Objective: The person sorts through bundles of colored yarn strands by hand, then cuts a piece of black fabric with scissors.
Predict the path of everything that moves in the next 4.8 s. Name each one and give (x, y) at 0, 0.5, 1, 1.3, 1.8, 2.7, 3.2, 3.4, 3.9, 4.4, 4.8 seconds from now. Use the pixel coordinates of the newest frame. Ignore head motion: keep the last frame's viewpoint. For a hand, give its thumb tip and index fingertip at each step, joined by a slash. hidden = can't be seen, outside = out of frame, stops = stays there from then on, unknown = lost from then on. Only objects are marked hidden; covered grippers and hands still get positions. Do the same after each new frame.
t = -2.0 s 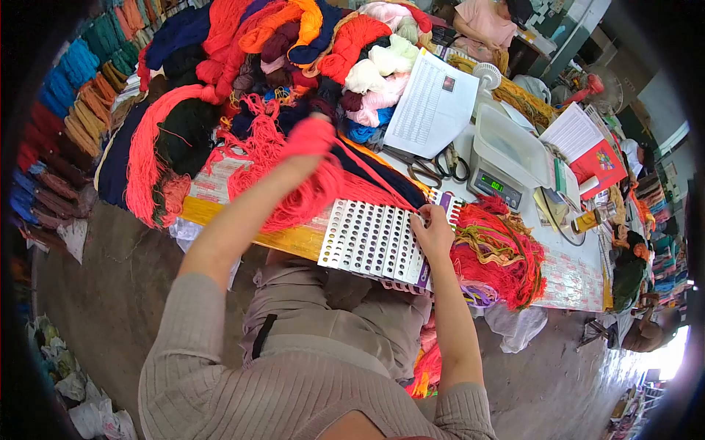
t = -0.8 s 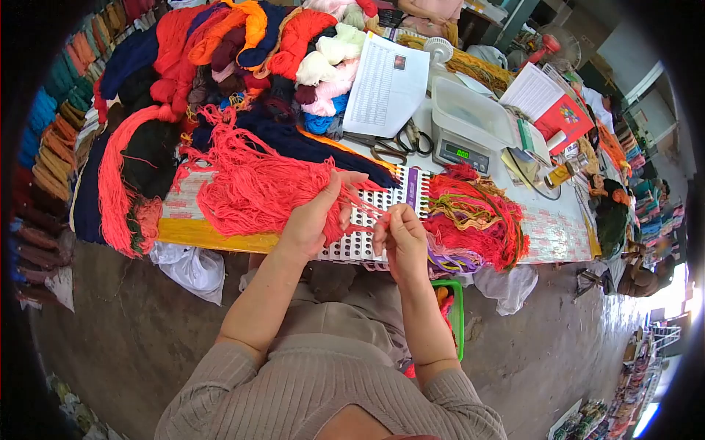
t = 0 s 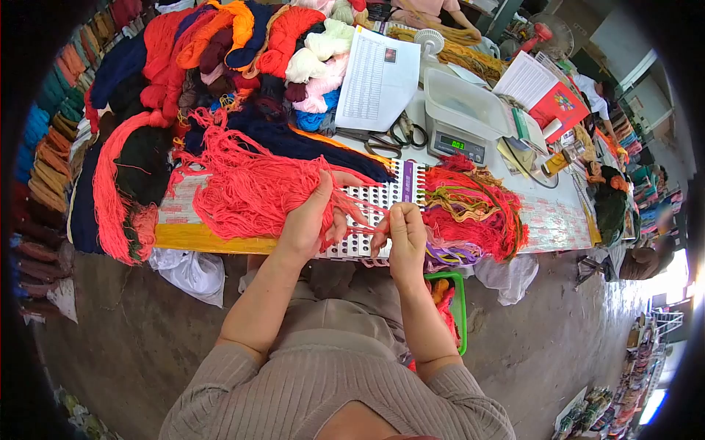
coral red yarn bundle: (264, 206) (267, 203) (265, 206) (256, 208) (253, 209) (261, 211) (262, 211) (263, 210) (277, 209) (207, 191) (237, 177)
left hand: (320, 172)/(356, 185) (315, 173)/(350, 183) (312, 170)/(352, 175) (316, 168)/(356, 171) (313, 170)/(355, 174) (348, 192)/(377, 203) (347, 188)/(375, 196) (349, 189)/(374, 196) (280, 149)/(274, 178) (114, 155)/(119, 153) (294, 123)/(307, 125)
right hand: (399, 209)/(389, 217) (403, 209)/(392, 216) (400, 210)/(386, 218) (396, 212)/(383, 219) (396, 213)/(385, 220) (362, 217)/(358, 211) (377, 208)/(367, 210) (371, 211)/(362, 211) (478, 185)/(468, 183) (613, 213)/(609, 212) (488, 165)/(488, 158)

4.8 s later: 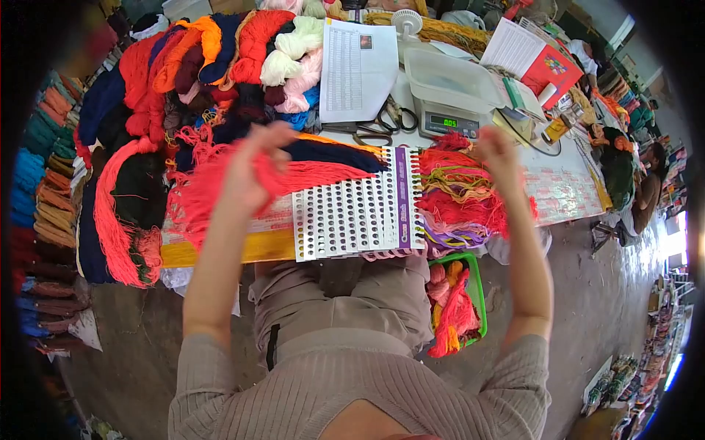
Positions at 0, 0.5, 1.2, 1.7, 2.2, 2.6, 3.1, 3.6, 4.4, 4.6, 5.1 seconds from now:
coral red yarn bundle: (220, 192) (273, 198) (273, 193) (266, 196) (279, 193) (224, 170) (273, 186) (281, 189) (193, 182) (233, 223) (295, 310)
left hand: (267, 130)/(282, 128) (381, 169)/(385, 177) (367, 165)/(361, 167) (351, 140)/(356, 149) (380, 165)/(374, 171) (241, 119)/(246, 119) (334, 158)/(336, 136) (367, 175)/(371, 157) (207, 130)/(204, 120) (305, 217)/(316, 161) (323, 287)/(338, 295)
right hand: (479, 140)/(479, 133) (399, 172)/(398, 173) (391, 175)/(398, 169) (389, 176)/(396, 173) (390, 180)/(391, 172) (390, 177)/(395, 174) (388, 181)/(399, 169) (385, 181)/(397, 168) (384, 167)/(385, 163) (335, 196)/(309, 204) (315, 322)/(317, 350)

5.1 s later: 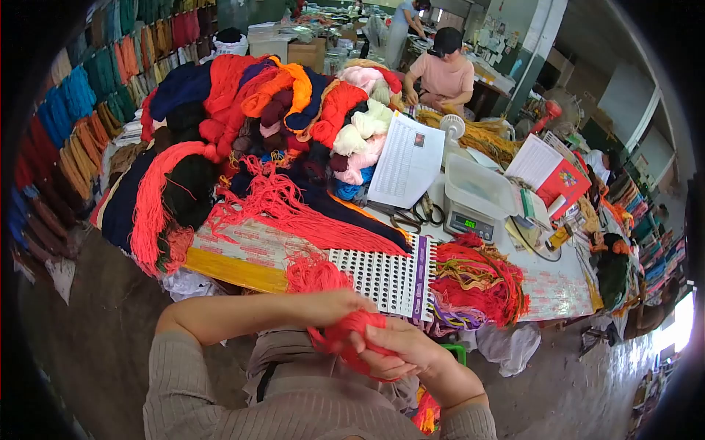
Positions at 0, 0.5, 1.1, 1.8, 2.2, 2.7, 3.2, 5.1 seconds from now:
coral red yarn bundle: (344, 324) (307, 324) (348, 318) (507, 370) (487, 399) hidden hidden hidden
coral red yarn bundle: (148, 192) (148, 192) (148, 192) (148, 192) (148, 192) (148, 192) (153, 192) (301, 335)
black-green yarn bundle: (188, 192) (188, 192) (188, 192) (188, 192) (188, 192) (188, 192) (188, 192) (169, 155)
left hand: (367, 315)/(373, 326) (323, 314)/(351, 299) (318, 318)/(321, 307) (397, 291)/(417, 263) (310, 205)/(317, 196) (225, 183)/(226, 174) (193, 151)/(189, 145) (132, 148)/(126, 147)
right hand: (368, 330)/(360, 354) (340, 353)/(331, 347) (390, 343)/(390, 335) (558, 376)/(527, 357) (507, 381)/(497, 385) (470, 355)/(475, 353) (469, 371)/(477, 368) (322, 331)/(321, 318)

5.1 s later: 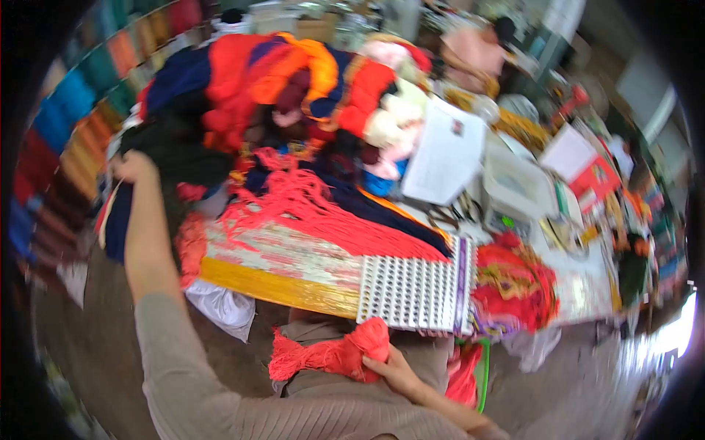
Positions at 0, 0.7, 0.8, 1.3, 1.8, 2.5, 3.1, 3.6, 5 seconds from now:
coral red yarn bundle: (336, 354) (351, 351) (350, 351) (359, 341) (348, 335) (326, 348) (296, 364) (241, 313) (285, 228)
black-green yarn bundle: (171, 154) (172, 188) (173, 187) (171, 201) stops
left hand: (127, 152)/(121, 151) (141, 146)/(144, 132) (134, 151)/(134, 139) (299, 294)/(304, 267) (362, 322)/(357, 298) (317, 325)/(320, 306) (278, 324)/(285, 321) (186, 306)/(241, 299) (267, 151)/(309, 159)
right hand: (364, 359)/(360, 341) (369, 363)/(365, 341) (368, 363)/(363, 342) (383, 340)/(368, 334) (378, 345)/(387, 317) (359, 365)/(362, 355) (333, 381)/(330, 369) (359, 359)/(356, 344) (379, 335)/(376, 330)

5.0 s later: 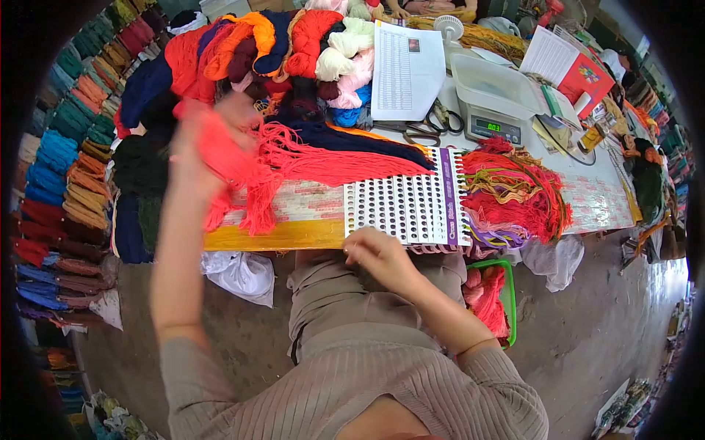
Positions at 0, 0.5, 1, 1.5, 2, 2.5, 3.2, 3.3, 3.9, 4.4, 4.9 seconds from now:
coral red yarn bundle: (231, 165) (268, 199) (270, 202) (273, 202) (268, 202) (265, 204) (282, 205) (271, 206) (236, 213) (249, 207) (232, 203)
left hand: (196, 108)/(237, 102) (337, 200)/(363, 201) (330, 198)/(350, 197) (329, 201)/(350, 202) (326, 203)/(349, 204) (323, 205)/(343, 209) (217, 178)/(221, 185) (193, 177)/(195, 182) (280, 174)/(293, 173) (342, 188)/(346, 190) (294, 161)/(303, 161)
right hand: (350, 251)/(348, 247) (363, 216)/(359, 225) (380, 212)/(372, 226) (389, 212)/(377, 227) (372, 222)/(365, 231) (377, 224)/(370, 240) (531, 163)/(519, 157) (557, 158)/(549, 153) (383, 173)/(386, 165) (353, 182)/(356, 185) (352, 186)/(355, 189)

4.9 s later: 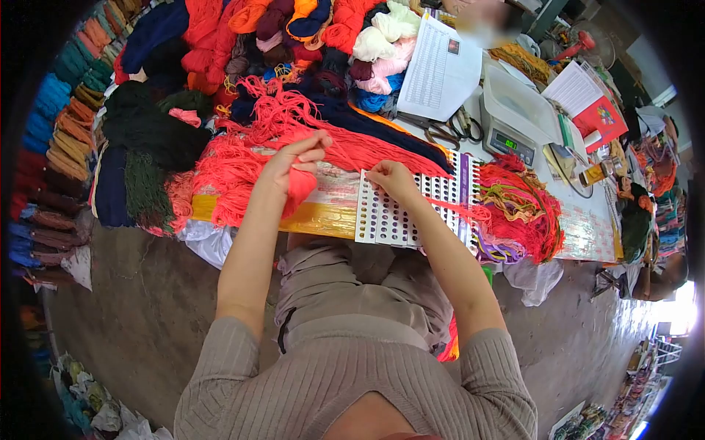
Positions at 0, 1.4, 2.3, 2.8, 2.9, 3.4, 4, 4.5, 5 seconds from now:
coral red yarn bundle: (242, 174) (265, 186) (268, 185) (268, 186) (267, 187) (268, 186) (262, 174) (249, 184) (262, 183)
left hand: (322, 139)/(331, 141) (336, 164)/(360, 164) (334, 166)/(358, 168) (331, 163)/(354, 166) (333, 163)/(357, 166) (333, 165)/(356, 168) (178, 140)/(176, 157) (333, 152)/(347, 157) (377, 174)/(380, 179)
right hand: (370, 175)/(372, 179) (372, 188)/(364, 195) (384, 190)/(374, 205) (380, 191)/(370, 206) (372, 193)/(364, 206) (373, 194)/(364, 204) (583, 194)/(578, 189) (405, 176)/(407, 170) (384, 171)/(385, 179)

